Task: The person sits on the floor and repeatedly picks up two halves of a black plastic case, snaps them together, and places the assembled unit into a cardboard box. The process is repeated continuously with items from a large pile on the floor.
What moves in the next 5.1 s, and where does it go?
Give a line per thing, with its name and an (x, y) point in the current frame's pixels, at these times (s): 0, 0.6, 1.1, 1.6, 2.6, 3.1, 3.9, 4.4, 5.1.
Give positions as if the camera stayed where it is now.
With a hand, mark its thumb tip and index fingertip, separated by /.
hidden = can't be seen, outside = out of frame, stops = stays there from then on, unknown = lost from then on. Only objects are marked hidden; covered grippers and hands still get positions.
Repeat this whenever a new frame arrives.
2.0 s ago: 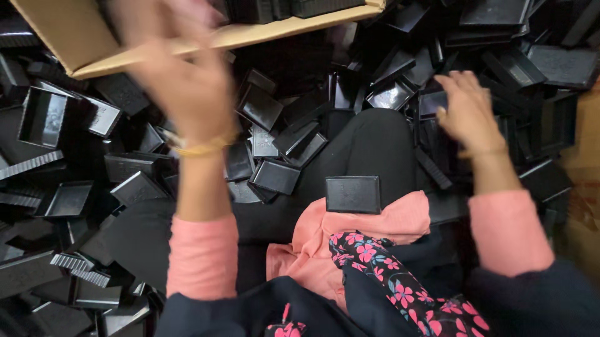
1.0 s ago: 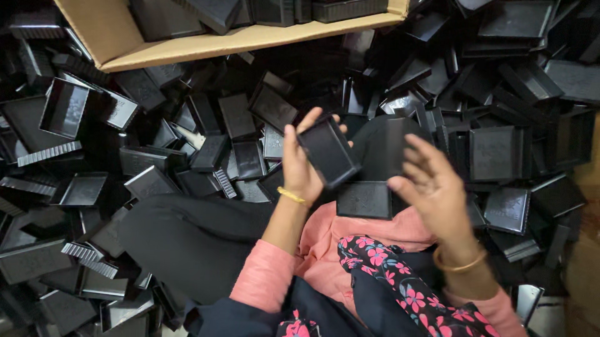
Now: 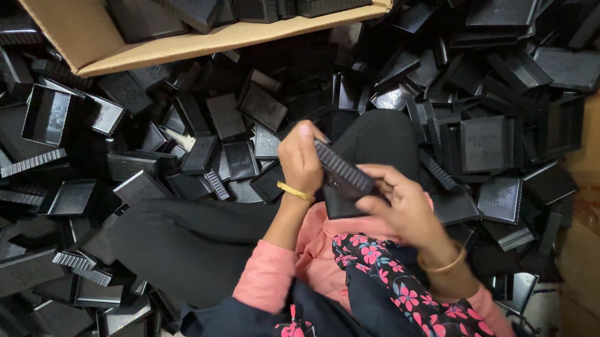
black plastic case half: (343, 170) outside stops
black plastic case half: hidden (421, 116) (411, 162) (411, 165) (330, 186) (328, 185) hidden hidden hidden
black plastic case half: hidden (313, 144) (313, 144) (306, 140) (301, 178) (305, 180) hidden hidden hidden
black plastic case half: hidden hidden hidden hidden hidden hidden (298, 138) (291, 143) (305, 154)
black plastic case half: hidden hidden hidden hidden hidden hidden (342, 115) (313, 164) (322, 153)
left hand: (307, 126)/(322, 143) (174, 10)/outside (309, 145)/(305, 115) (315, 153)/(295, 139) (312, 146)/(317, 155) (293, 153)/(289, 168) (294, 149)/(268, 119) (276, 144)/(283, 124) (281, 146)/(304, 121)
right hand: (360, 196)/(359, 170) (423, 114)/(433, 99) (433, 154)/(440, 131) (400, 188)/(419, 145) (352, 206)/(333, 181) (329, 203)/(336, 182) (349, 115)/(333, 111) (317, 190)/(315, 157) (316, 182)/(331, 134)

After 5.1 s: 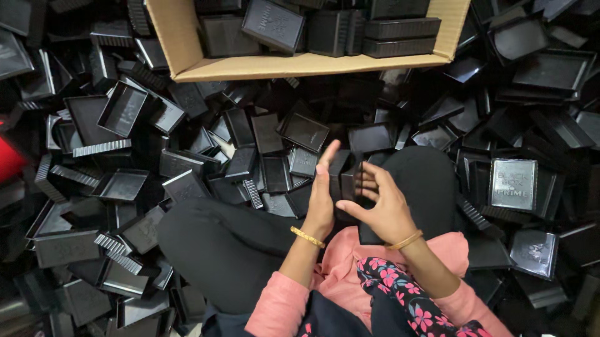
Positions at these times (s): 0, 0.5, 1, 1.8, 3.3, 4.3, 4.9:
black plastic case half: (337, 178) (344, 208) (330, 173) (301, 181) hidden hidden hidden
black plastic case half: (352, 180) (355, 209) (353, 136) hidden hidden hidden hidden
black plastic case half: hidden hidden hidden (301, 157) (301, 157) (294, 180) (320, 194)
black plastic case half: hidden hidden hidden hidden hidden (388, 122) (331, 188)
left hand: (317, 167)/(340, 147) (334, 174)/(343, 177) (310, 159)/(317, 163) (270, 169)/(290, 156) (271, 58)/(266, 48) (267, 162)/(290, 149) (309, 174)/(327, 161)
right hand: (343, 206)/(363, 163) (346, 212)/(341, 201) (371, 163)/(380, 155) (404, 168)/(428, 146) (379, 123)/(395, 112) (353, 154)/(368, 112) (322, 198)/(331, 171)

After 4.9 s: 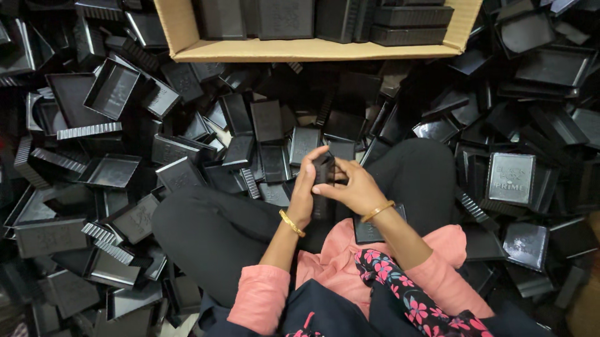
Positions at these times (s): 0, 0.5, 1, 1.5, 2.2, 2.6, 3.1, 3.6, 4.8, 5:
black plastic case half: (319, 185) (320, 194) outside hidden hidden hidden hidden hidden hidden hidden
black plastic case half: (327, 180) (324, 188) outside hidden hidden hidden hidden hidden hidden hidden
black plastic case half: hidden (323, 170) (323, 170) (331, 170) (337, 174) (342, 188) (348, 44) hidden hidden hidden
black plastic case half: hidden hidden (385, 122) (401, 127) (348, 175) (344, 180) (333, 40) hidden hidden hidden
black plastic case half: (379, 226) (379, 226) (379, 226) (379, 226) (379, 226) (379, 226) (379, 226) (372, 237) (388, 203) (392, 201)
black plastic case half: hidden hidden hidden hidden hidden hidden hidden (458, 248) (414, 197) (424, 194)
left hand: (307, 164)/(325, 151) (290, 160)/(300, 170) (277, 50)/(281, 43) (321, 166)/(324, 154) (322, 154)/(339, 145) (315, 150)/(310, 163) (295, 48)/(288, 45) (368, 258)/(383, 226) (348, 158)/(374, 166) (352, 157)/(379, 165)
right hand: (319, 189)/(327, 162) (325, 214)/(331, 192) (375, 116)/(387, 109) (396, 118)/(411, 112) (334, 198)/(352, 157) (346, 206)/(346, 184) (430, 191)/(440, 164) (473, 227)/(484, 218) (394, 220)/(411, 215) (406, 214)/(431, 198)

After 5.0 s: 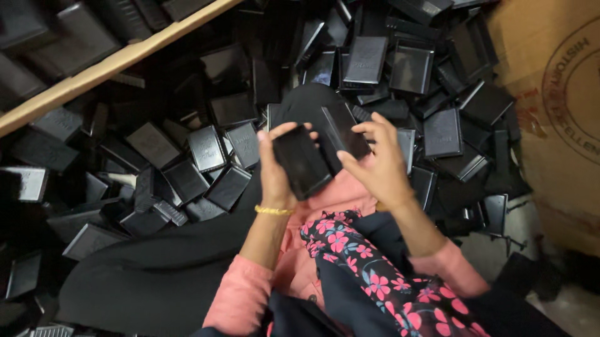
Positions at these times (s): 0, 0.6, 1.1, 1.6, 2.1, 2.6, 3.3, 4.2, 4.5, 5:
black plastic case half: (301, 161) (316, 162) (335, 182) hidden hidden hidden hidden hidden hidden hidden
black plastic case half: (343, 133) (327, 156) (339, 174) hidden hidden hidden hidden hidden hidden hidden
black plastic case half: (366, 60) (366, 60) (366, 60) (366, 60) (263, 116) (310, 136) (299, 137) (330, 163) (249, 46) hidden
black plastic case half: (403, 150) (403, 150) (403, 150) (396, 140) (305, 201) (339, 145) (355, 109) (334, 156) (252, 37) hidden
left hand: (262, 133)/(293, 126) (282, 131)/(311, 114) (306, 132)/(293, 149) (358, 107)/(372, 89) (230, 104)/(237, 80) (277, 117)/(299, 98) (254, 114)/(282, 92) (302, 119)/(290, 137) (206, 46)/(175, 39) (353, 89)/(352, 82)
right hand: (341, 158)/(355, 132) (331, 193)/(339, 155) (345, 196)/(352, 170) (401, 156)/(409, 142) (311, 223)/(313, 196) (338, 187)/(358, 125) (362, 142)/(366, 101) (340, 182)/(350, 158) (373, 163)/(382, 141) (394, 154)/(410, 135)

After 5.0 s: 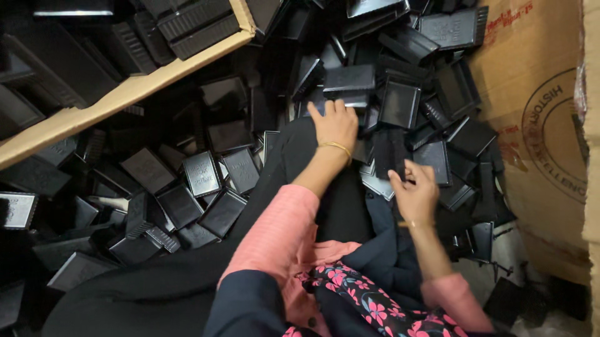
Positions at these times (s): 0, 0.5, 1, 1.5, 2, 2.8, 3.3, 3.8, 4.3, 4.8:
black plastic case half: (351, 101) (293, 140) (325, 163) (322, 180) hidden hidden hidden hidden hidden hidden
black plastic case half: (389, 154) (362, 165) (340, 162) (327, 175) hidden hidden hidden hidden hidden hidden
black plastic case half: (350, 79) (350, 79) (350, 79) (350, 79) (350, 79) (316, 146) (340, 167) (337, 170) (325, 173) hidden
black plastic case half: hidden hidden (390, 174) (390, 174) (377, 183) (380, 174) (353, 162) (346, 166) (331, 165) hidden
left hand: (346, 114)/(345, 108) (261, 123)/(281, 103) (308, 136)/(331, 128) (278, 135)/(297, 155) (249, 72)/(244, 52) (285, 114)/(321, 110) (326, 138)/(347, 130) (327, 145)/(347, 137) (315, 133)/(294, 145) (344, 64)/(329, 80)
right hand: (385, 177)/(401, 159) (355, 191)/(368, 160) (342, 195)/(348, 160) (335, 200)/(349, 181) (385, 176)/(389, 162) (372, 195)/(390, 161) (348, 184)/(368, 148) (347, 189)/(355, 156) (339, 188)/(345, 161) (348, 137)/(339, 122)

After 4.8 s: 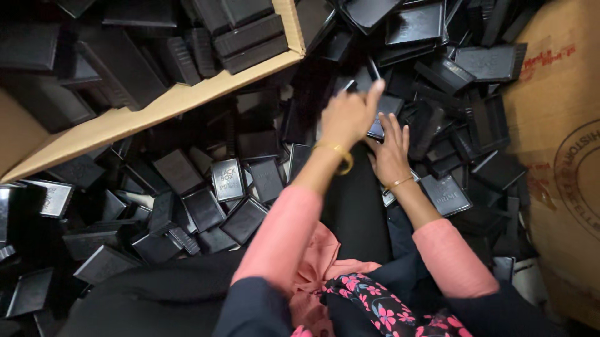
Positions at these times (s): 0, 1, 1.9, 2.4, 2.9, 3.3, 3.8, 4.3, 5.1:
black plastic case half: (349, 92) (341, 87) (329, 168) (331, 185) hidden hidden hidden hidden hidden
black plastic case half: (382, 120) (379, 178) (343, 164) (335, 177) hidden hidden hidden hidden hidden
black plastic case half: hidden hidden (336, 97) (336, 97) (336, 97) (337, 104) (299, 177) (314, 181) (332, 186)
black plastic case half: hidden hidden hidden hidden hidden (368, 93) (364, 175) (330, 179) (336, 178)
left hand: (375, 85)/(356, 98) (344, 111)/(341, 96) (309, 141)/(330, 130) (286, 145)/(305, 164) (295, 93)/(297, 82) (332, 116)/(323, 87) (264, 149)/(295, 140) (295, 157)/(319, 146) (276, 142)/(272, 148)
right hand: (368, 155)/(360, 139) (382, 205)/(391, 198) (341, 198)/(348, 167) (347, 202)/(357, 182) (358, 99)/(348, 71) (364, 119)/(367, 106) (366, 178)/(376, 148) (319, 203)/(345, 153) (341, 198)/(351, 175)

